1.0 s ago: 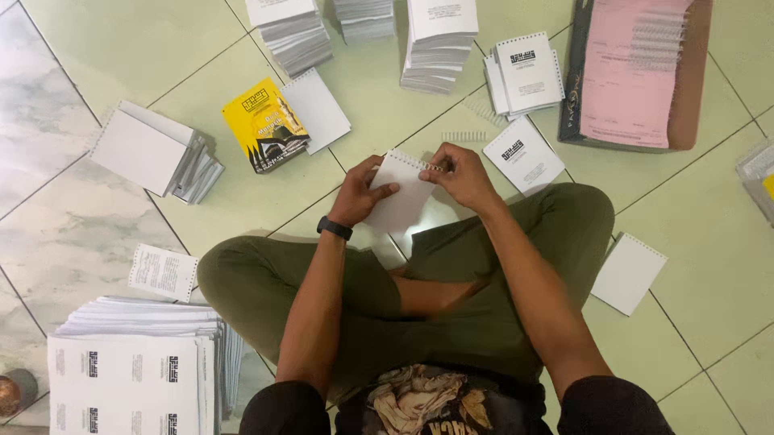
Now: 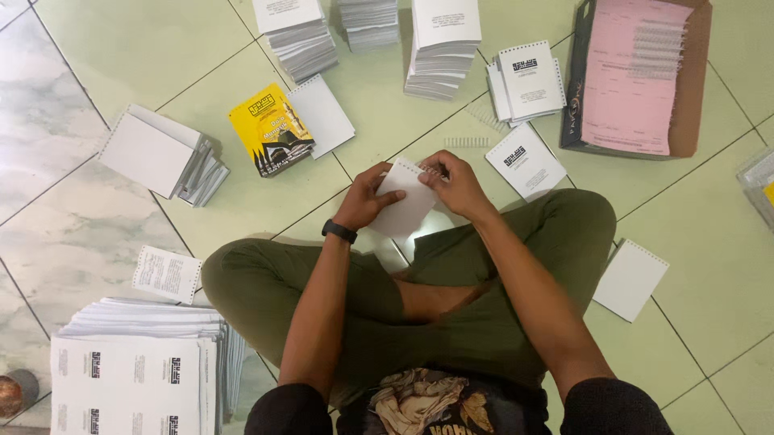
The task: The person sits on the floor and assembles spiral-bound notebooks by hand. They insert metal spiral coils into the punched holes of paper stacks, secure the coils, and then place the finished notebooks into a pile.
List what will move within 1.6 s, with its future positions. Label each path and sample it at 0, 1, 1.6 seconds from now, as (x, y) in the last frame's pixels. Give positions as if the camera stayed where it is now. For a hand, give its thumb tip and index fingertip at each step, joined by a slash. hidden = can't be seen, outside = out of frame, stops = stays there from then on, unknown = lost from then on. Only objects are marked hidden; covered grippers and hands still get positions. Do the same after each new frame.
right hand: (418, 176)/(421, 166) (418, 174)/(416, 174) (419, 188)/(425, 183)

